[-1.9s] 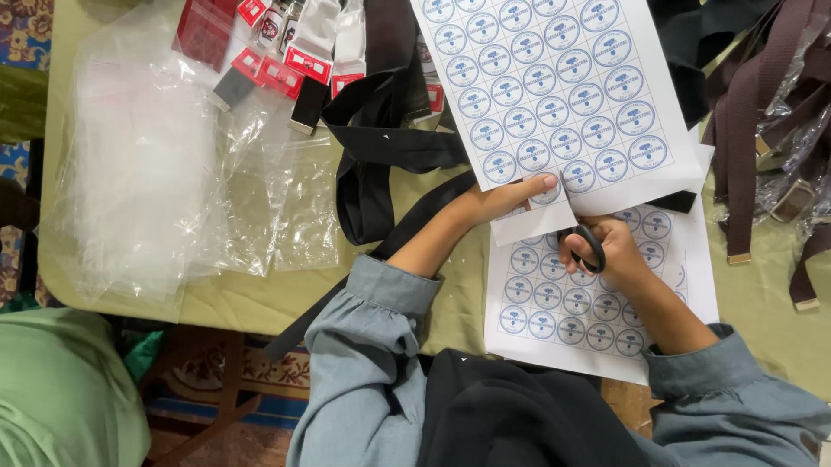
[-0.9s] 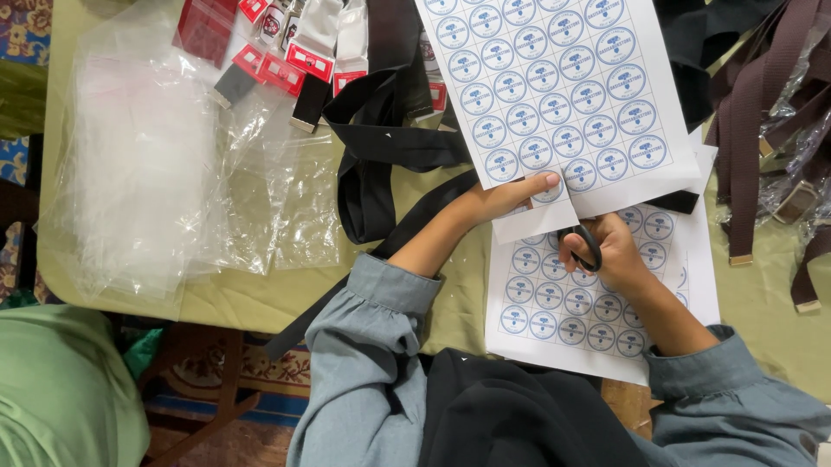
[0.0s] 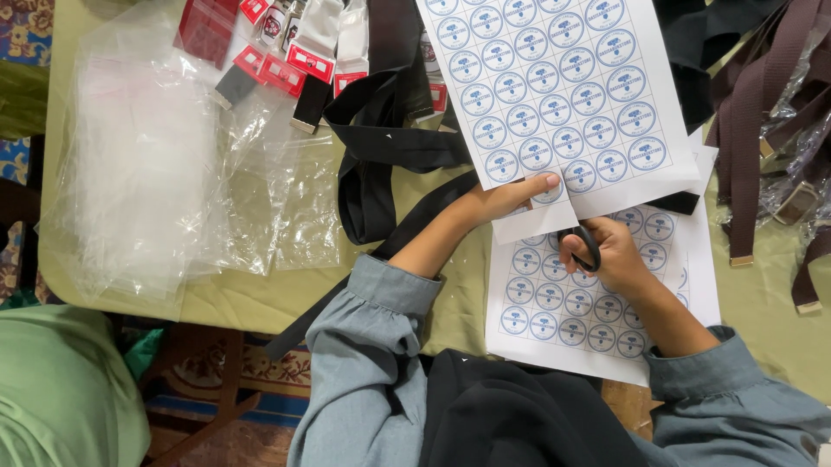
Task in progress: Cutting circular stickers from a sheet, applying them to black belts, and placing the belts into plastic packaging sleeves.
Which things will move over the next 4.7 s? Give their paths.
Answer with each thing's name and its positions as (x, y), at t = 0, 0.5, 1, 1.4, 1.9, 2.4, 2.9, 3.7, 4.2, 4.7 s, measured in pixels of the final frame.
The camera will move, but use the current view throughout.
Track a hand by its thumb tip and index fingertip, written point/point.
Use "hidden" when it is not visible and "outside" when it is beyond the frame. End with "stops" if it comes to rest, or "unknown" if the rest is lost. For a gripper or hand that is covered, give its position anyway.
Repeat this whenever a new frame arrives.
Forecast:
black-handled scissors: (578, 236) (578, 234) (578, 233) (578, 232) (577, 234) (564, 256) (569, 252) (578, 326) (611, 377) (590, 239)
sheet of blue circular stickers: (554, 87) (564, 91) (564, 91) (564, 91) (557, 83) (561, 80) (553, 70) (583, 92) (666, 118) (668, 147)
left hand: (557, 177)/(551, 186) (564, 182)/(557, 184) (566, 185)/(554, 187) (567, 185)/(554, 190) (556, 164)/(551, 180) (578, 186)/(573, 174) (555, 172)/(555, 161) (564, 180)/(556, 181) (553, 162)/(571, 161) (508, 142)/(572, 179)
right hand: (561, 235)/(568, 249) (565, 235)/(568, 251) (568, 234)/(567, 253) (564, 233)/(566, 256) (567, 241)/(554, 232) (563, 282)/(535, 252) (583, 286)/(533, 256) (546, 332)/(572, 317) (572, 377)/(609, 367) (596, 254)/(560, 233)

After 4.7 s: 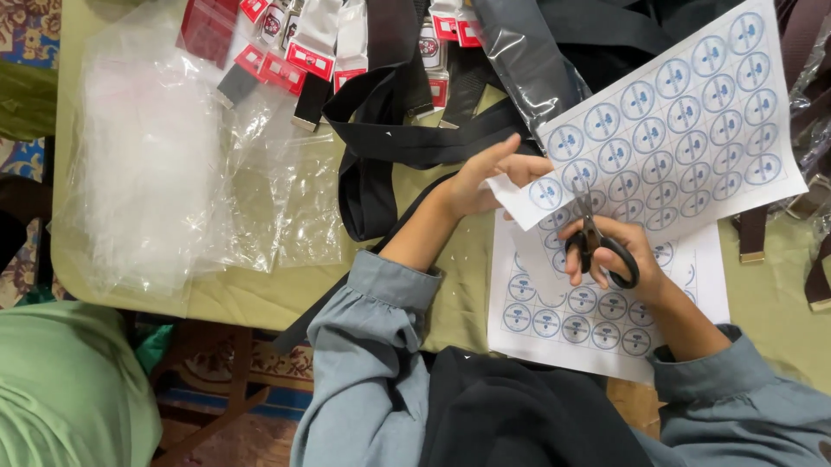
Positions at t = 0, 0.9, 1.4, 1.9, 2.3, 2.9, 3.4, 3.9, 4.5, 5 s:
black-handled scissors: (592, 237) (587, 226) (587, 225) (591, 220) (590, 218) stops
left hand: (509, 139)/(575, 176) (550, 144)/(562, 148) (555, 155)/(550, 166) (550, 153)/(538, 171) (558, 159)/(543, 166) (558, 163)/(546, 164) (558, 162)/(545, 165) (558, 160)/(544, 168) (560, 162)/(542, 172) (554, 153)/(541, 183)
right hand: (598, 253)/(562, 231) (598, 228)/(566, 214) (594, 225)/(567, 219) (586, 221)/(572, 210) (583, 222)/(575, 208) stops

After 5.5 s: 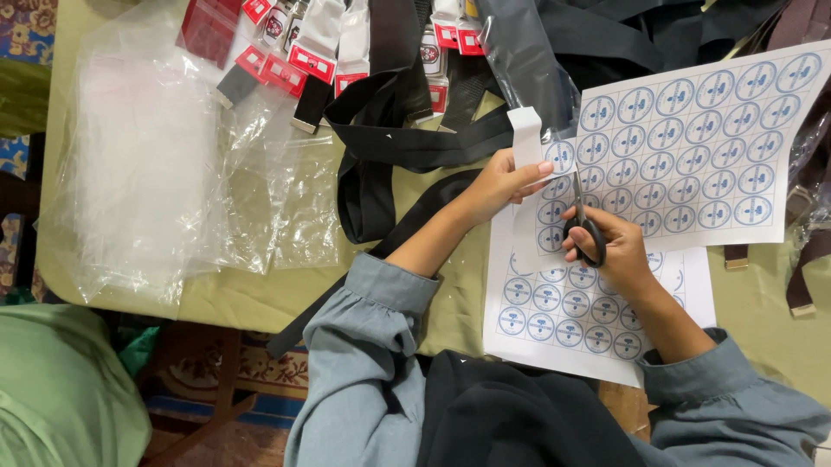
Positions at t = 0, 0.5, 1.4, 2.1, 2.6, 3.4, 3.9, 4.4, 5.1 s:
sheet of blue circular stickers: (669, 161) (667, 160) (671, 164) (669, 165) (669, 165) (668, 163) (667, 178) (666, 187) (659, 185)
left hand: (551, 166)/(541, 181) (555, 157)/(556, 160) (557, 177)/(543, 191) (554, 176)/(539, 194) (555, 176)/(539, 194) (555, 178)/(543, 189) (559, 187)/(547, 196) (560, 187)/(551, 195) (558, 178)/(555, 185)

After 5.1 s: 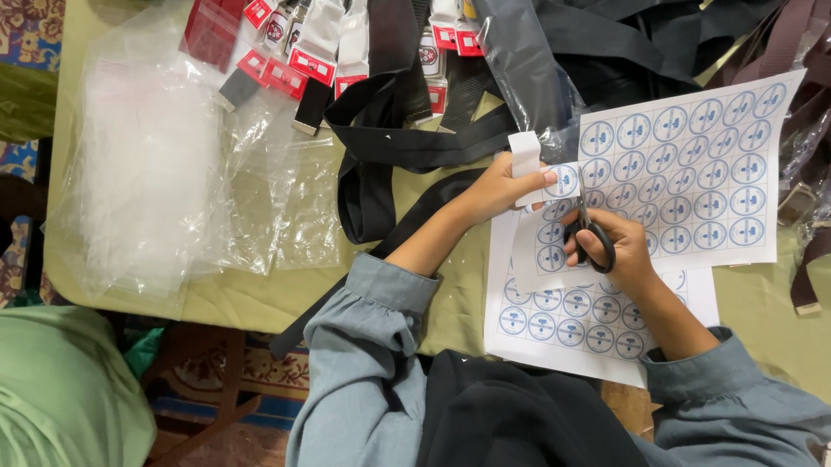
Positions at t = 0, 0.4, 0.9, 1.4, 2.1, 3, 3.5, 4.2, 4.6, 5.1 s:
black-handled scissors: (586, 227) (585, 226) (585, 226) (584, 225) (584, 225) (584, 224) (583, 224) (585, 222) (604, 208) (633, 192)
sheet of blue circular stickers: (660, 183) (659, 183) (660, 182) (659, 183) (660, 185) (660, 184) (659, 184) (662, 186) (685, 189) (710, 180)
left hand: (558, 177)/(555, 184) (557, 176)/(554, 185) (557, 176)/(556, 186) (556, 177)/(555, 186) (561, 180)/(561, 191) (561, 179)/(560, 190) (561, 180)/(561, 188) (551, 167)/(559, 174) (546, 170)/(557, 157) (543, 173)/(541, 172)
right hand: (579, 230)/(568, 221) (577, 231)/(567, 222) (577, 230)/(567, 221) (577, 230)/(567, 222) (578, 230)/(567, 223) (578, 228)/(567, 221) (579, 228)/(567, 221) (579, 224)/(569, 217) (591, 212)/(587, 199) (608, 195)/(626, 175)

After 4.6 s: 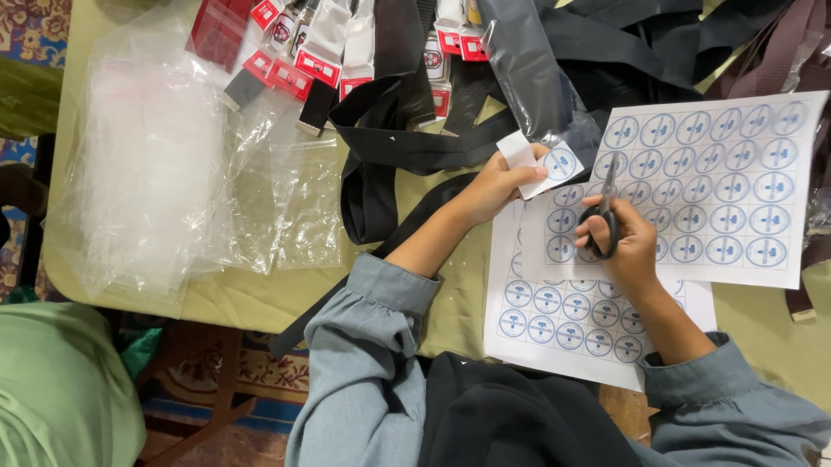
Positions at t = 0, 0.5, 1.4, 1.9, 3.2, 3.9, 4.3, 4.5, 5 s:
black-handled scissors: (604, 213) (633, 197) (578, 225) (571, 229) (575, 248) (575, 238) (575, 234) stops
sheet of blue circular stickers: (683, 195) (708, 186) (706, 198) stops
single sticker with white paper strip: (545, 166) (540, 183) (553, 221) (543, 215) (565, 173) (564, 176) stops
left hand: (547, 174)/(558, 162) (545, 177)/(543, 175) (521, 145)/(567, 202) (563, 206)/(564, 204) (563, 178)/(557, 175) (566, 174)/(560, 183) (562, 184)/(554, 191) (562, 184)/(556, 192) (560, 184)/(550, 196)
right hand: (591, 216)/(587, 203) (608, 199)/(626, 181) (572, 223)/(572, 214) (573, 225)/(562, 221) (561, 262)/(554, 235) (564, 250)/(555, 230) (561, 246)/(554, 235) (560, 245)/(553, 243) (563, 244)/(555, 235)

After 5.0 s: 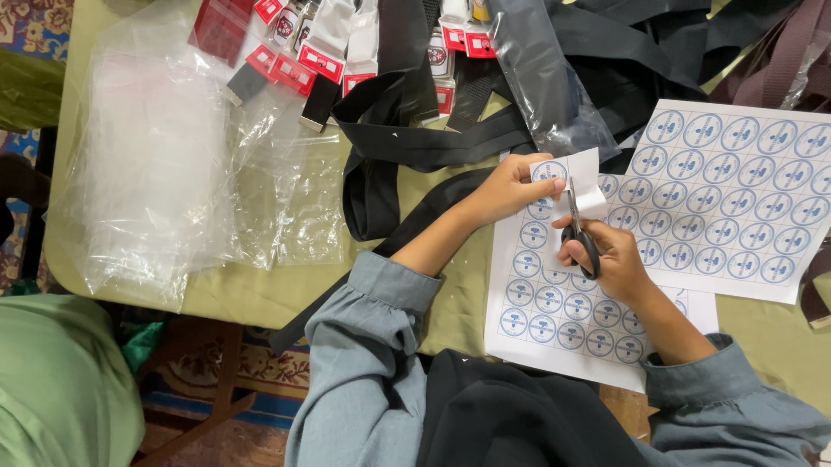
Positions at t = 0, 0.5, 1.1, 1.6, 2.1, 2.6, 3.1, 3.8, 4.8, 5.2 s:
single sticker with white paper strip: (566, 179) (566, 178) (564, 179) (563, 179) (564, 178) (565, 179) (565, 179) (568, 185) (571, 195) (572, 193)

